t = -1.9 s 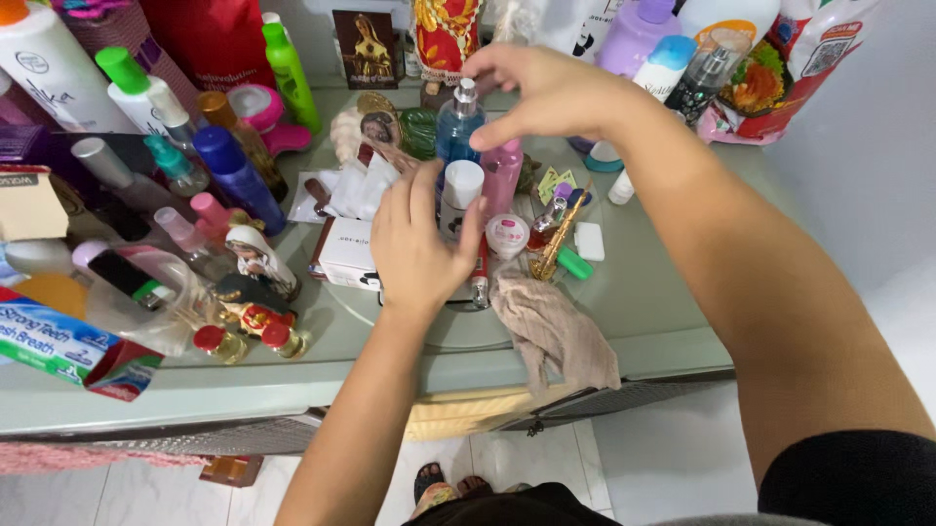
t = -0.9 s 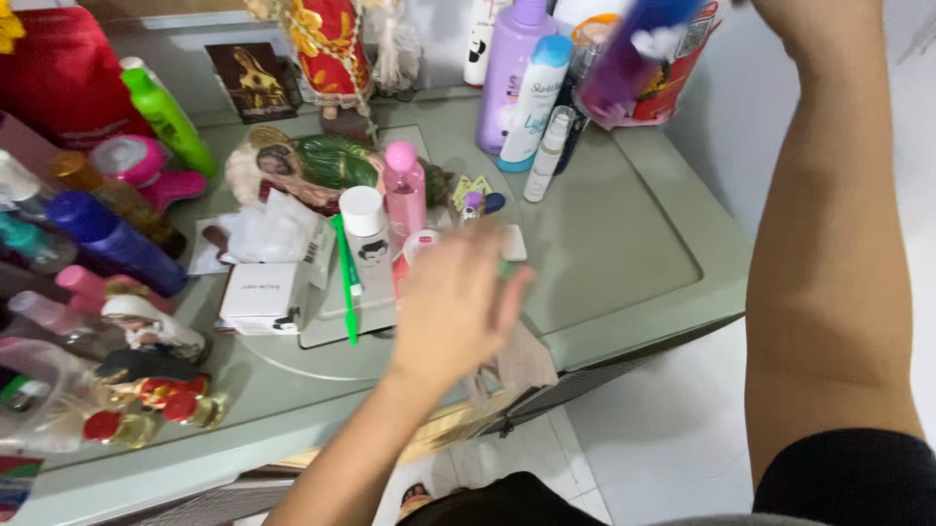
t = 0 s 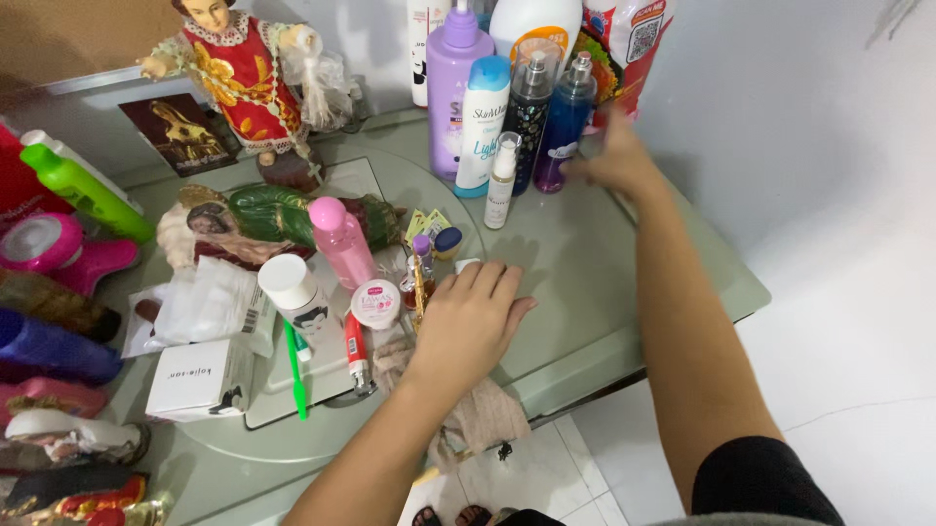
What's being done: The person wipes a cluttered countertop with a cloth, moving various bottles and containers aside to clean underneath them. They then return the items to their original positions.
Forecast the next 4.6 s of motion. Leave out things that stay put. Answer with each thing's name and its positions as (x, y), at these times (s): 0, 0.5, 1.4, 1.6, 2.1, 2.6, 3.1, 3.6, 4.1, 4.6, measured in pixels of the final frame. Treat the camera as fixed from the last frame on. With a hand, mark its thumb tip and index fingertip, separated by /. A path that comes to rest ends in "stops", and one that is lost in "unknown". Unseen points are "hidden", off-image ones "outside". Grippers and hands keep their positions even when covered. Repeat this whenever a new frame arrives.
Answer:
blue and purple mist bottle: (565, 129) (558, 114) (551, 108) stops
gold Eiffel Tower figurine: (420, 292) (420, 292) (433, 290) (438, 271) (395, 121) stops
left hand: (532, 306)/(516, 274) (523, 310)/(506, 283) (375, 398)/(354, 386) (368, 392)/(349, 379) (263, 337)/(230, 325) (263, 344)/(234, 334) (265, 345)/(235, 333) (258, 344)/(230, 334) (260, 345)/(232, 335) (246, 340)/(223, 336)
right hand: (562, 162)/(598, 104) (541, 164)/(567, 124) (427, 261)/(428, 262) (441, 227)/(442, 233) (388, 55)/(392, 66) (382, 75)/(386, 78) (393, 60)/(390, 66) (391, 59)/(391, 63) (388, 60)/(391, 61) (373, 109)/(361, 91)

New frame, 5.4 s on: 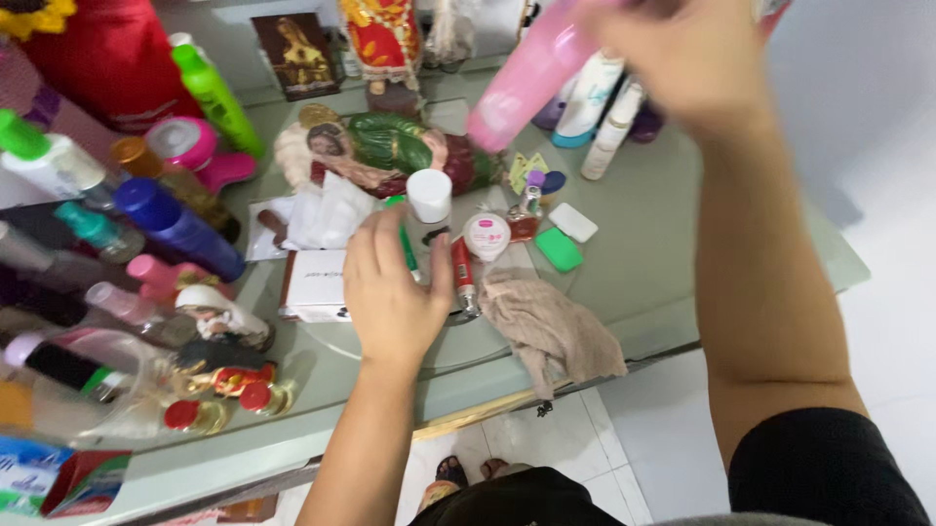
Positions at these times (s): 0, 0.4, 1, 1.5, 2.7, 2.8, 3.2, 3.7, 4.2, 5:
pink bottle with round cap: (529, 76) (705, 105) (673, 127) (713, 103) (688, 123) (684, 124) (840, 27) (756, 72) (714, 74) (705, 77)
clear toner bottle with white cap: (430, 212) (430, 212) (449, 193) (688, 177) (802, 132) stops
left hand: (442, 238)/(400, 203) (460, 229)/(397, 171) (487, 204)/(427, 146) (708, 196)/(663, 124) (638, 224)/(633, 175) (637, 223)/(632, 175) (633, 225)/(626, 182) (635, 226)/(630, 187) stops
right hand: (598, 28)/(605, 22) (722, 70)/(740, 36) (677, 111)/(699, 68) (732, 197)/(711, 150) (671, 122)/(690, 70) (655, 126)/(674, 70) (887, 14)/outside (757, 63)/(765, 33) (716, 60)/(721, 20) (699, 107)/(710, 89)

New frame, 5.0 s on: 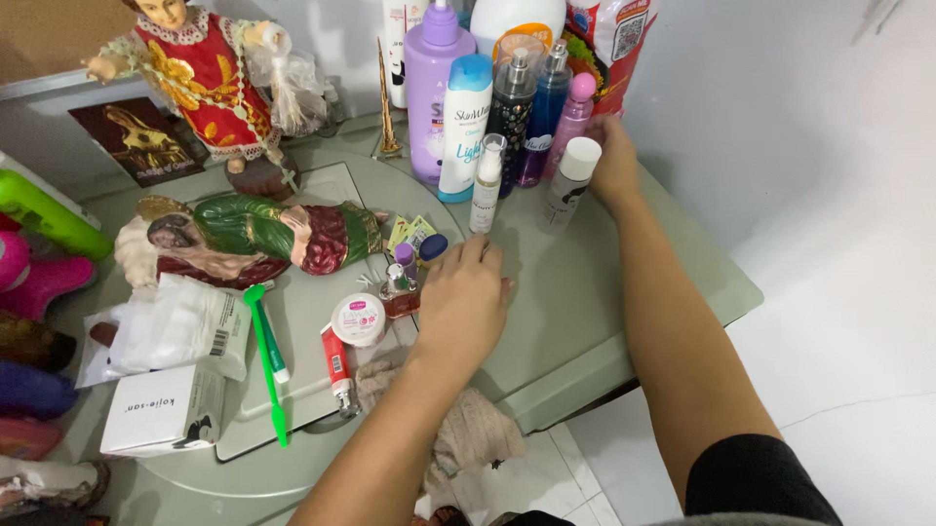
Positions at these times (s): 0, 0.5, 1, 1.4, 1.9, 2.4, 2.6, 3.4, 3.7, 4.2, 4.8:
clear toner bottle with white cap: (567, 186) (569, 179) (529, 168) (518, 158) (514, 153) (508, 163) stops
slim white spray bottle: (486, 186) (486, 186) (495, 162) (492, 152) (485, 148) (479, 171) stops
small purple bottle: (405, 257) (405, 257) (405, 257) (405, 257) (405, 257) (405, 257) (409, 255) (534, 183) stops
small amber perfume bottle: (401, 294) (401, 294) (401, 294) (401, 294) (401, 294) (401, 294) (400, 287) (395, 267) (394, 264) (432, 278) (492, 210)
left hand: (507, 287)/(495, 255) (503, 286)/(490, 247) (495, 209)/(467, 175) (495, 205)/(466, 175) (494, 194)/(465, 167) (369, 258)/(360, 242) (407, 316)/(368, 276) (407, 290)/(380, 252) (408, 280)/(382, 250) (422, 294)/(409, 257) (417, 278)/(416, 242)
right hand: (579, 145)/(587, 127) (577, 231)/(572, 182) (527, 213)/(537, 183) (516, 206)/(529, 182) (529, 213)/(542, 189) (449, 256)/(426, 231) (413, 271)/(389, 249) (544, 175)/(545, 151) (534, 173)/(536, 151) (461, 265)/(437, 235) (486, 249)/(471, 217)

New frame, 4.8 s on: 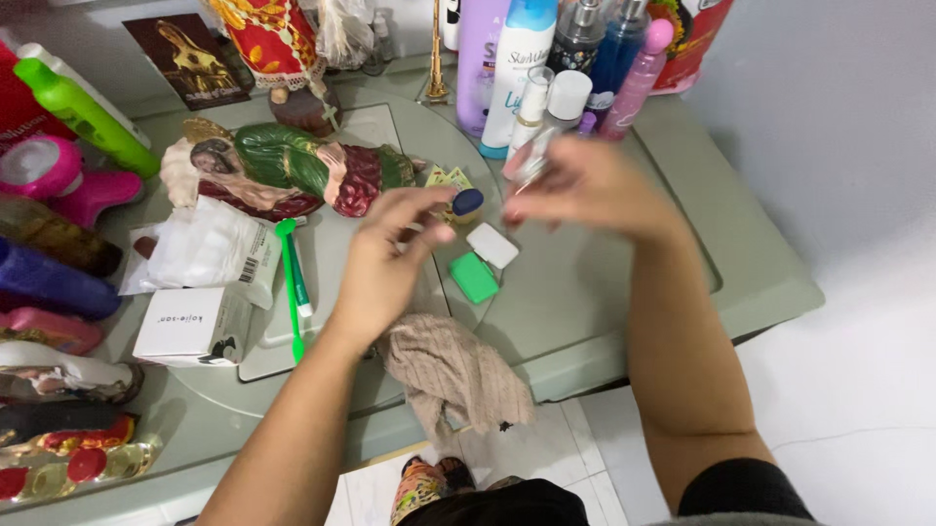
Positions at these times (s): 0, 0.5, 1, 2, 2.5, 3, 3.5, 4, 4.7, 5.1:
small purple bottle: (585, 126) (585, 126) (585, 126) (585, 126) (585, 126) (585, 126) (585, 126) (585, 126) (621, 139) (624, 134)
small amber perfume bottle: (532, 175) (570, 180) (560, 202) (517, 205) (464, 200) (485, 195) (588, 166) (577, 158) stops
beige cloth: (455, 374) (455, 374) (484, 391) (466, 347) stops
left hand: (445, 233)/(449, 196) (444, 233)/(443, 217) (455, 375)/(454, 337) (498, 279)/(478, 229) (464, 239)/(463, 199) (482, 262)/(469, 199) (471, 249)/(465, 220) (470, 243)/(464, 219) stops
right hand: (520, 212)/(509, 178) (572, 214)/(544, 159) (570, 238)/(536, 187) (514, 240)/(503, 196) (522, 188)/(516, 170) (484, 223)/(503, 175) (602, 176)/(600, 157) (607, 134)/(597, 117) (621, 141)/(618, 117) (609, 147)/(625, 107)

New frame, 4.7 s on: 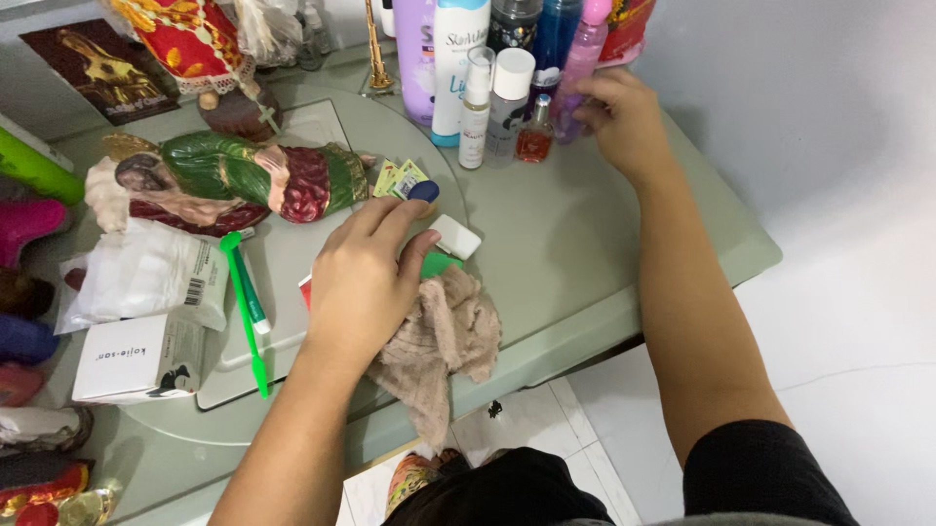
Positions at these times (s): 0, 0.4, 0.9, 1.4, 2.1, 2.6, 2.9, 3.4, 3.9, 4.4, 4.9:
small purple bottle: (570, 114) (573, 108) (571, 107) (569, 105) (541, 126) (535, 133) stops
small amber perfume bottle: (535, 134) (535, 134) (536, 127) (529, 111) (529, 111) (529, 111) hidden hidden hidden hidden hidden
small white plastic case: (455, 237) (455, 237) (455, 237) (455, 237) (455, 237) (455, 237) (455, 237) (455, 237) (452, 239) (458, 240) (463, 259)
left hand: (432, 236)/(422, 208) (428, 235)/(418, 209) (428, 237)/(416, 209) (406, 230)/(391, 203) (324, 200)/(306, 178) (300, 202)/(284, 187) (296, 205)/(277, 194) (303, 208)/(287, 197) (306, 210)/(291, 202) (314, 255)/(312, 233) (408, 350)/(428, 313)
right hand: (577, 116)/(572, 90) (566, 123)/(577, 80) (542, 138)/(541, 87) (552, 126)/(568, 72) (531, 144)/(565, 100) (547, 133)/(563, 119) (415, 213)/(406, 197) (460, 203)/(457, 189) (451, 271)/(463, 230) (459, 243)/(463, 222) (466, 266)/(440, 239)

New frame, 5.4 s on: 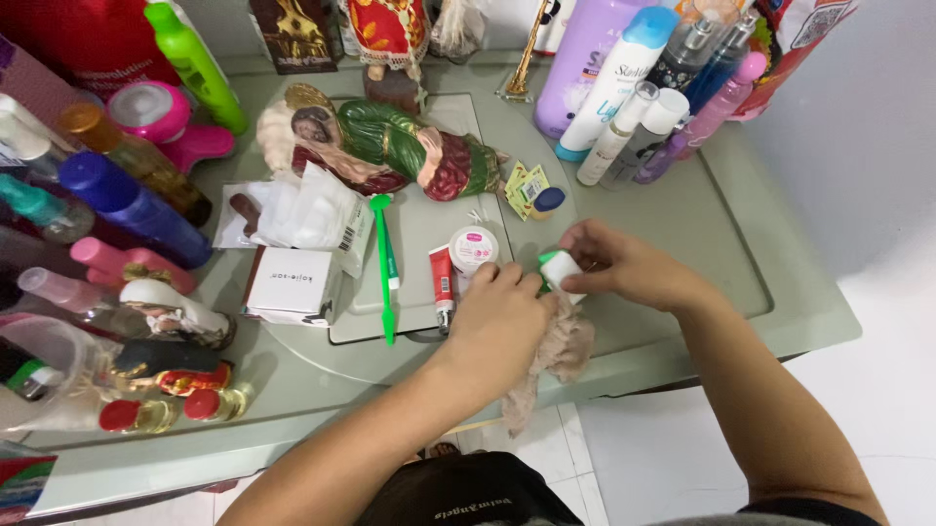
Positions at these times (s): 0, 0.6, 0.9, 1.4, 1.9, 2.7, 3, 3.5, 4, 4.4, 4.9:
beige cloth: (556, 348) (513, 345) (513, 345) (513, 345) (513, 345) (513, 345) (513, 345) (513, 345) (513, 345) (497, 347) (618, 254)
small white plastic case: (563, 273) (496, 180) (496, 160) (464, 177) (452, 175) (499, 135) (489, 154) (467, 180) (474, 187) (473, 212) (507, 242)
small green plastic case: (547, 262) (474, 192) (461, 181) (453, 178) (428, 174) (462, 185) (458, 185) (450, 189) (445, 178) (460, 175) (506, 204)
left hand: (525, 328)/(543, 304) (463, 200)/(459, 168) (441, 193)/(435, 164) (448, 200)/(439, 167) (431, 178)/(431, 156) (443, 201)/(434, 164) (440, 200)/(431, 167) (448, 209)/(438, 168) (455, 208)/(442, 165) (468, 213)/(451, 164) (502, 246)/(499, 202)
right hand: (569, 283)/(562, 251) (506, 190)/(488, 149) (503, 167)/(493, 128) (472, 178)/(463, 149) (468, 189)/(480, 148) (501, 173)/(519, 132) (520, 161)/(512, 150) (497, 165)/(488, 165) (501, 188)/(497, 182) (508, 352)/(484, 297) (596, 251)/(593, 209)

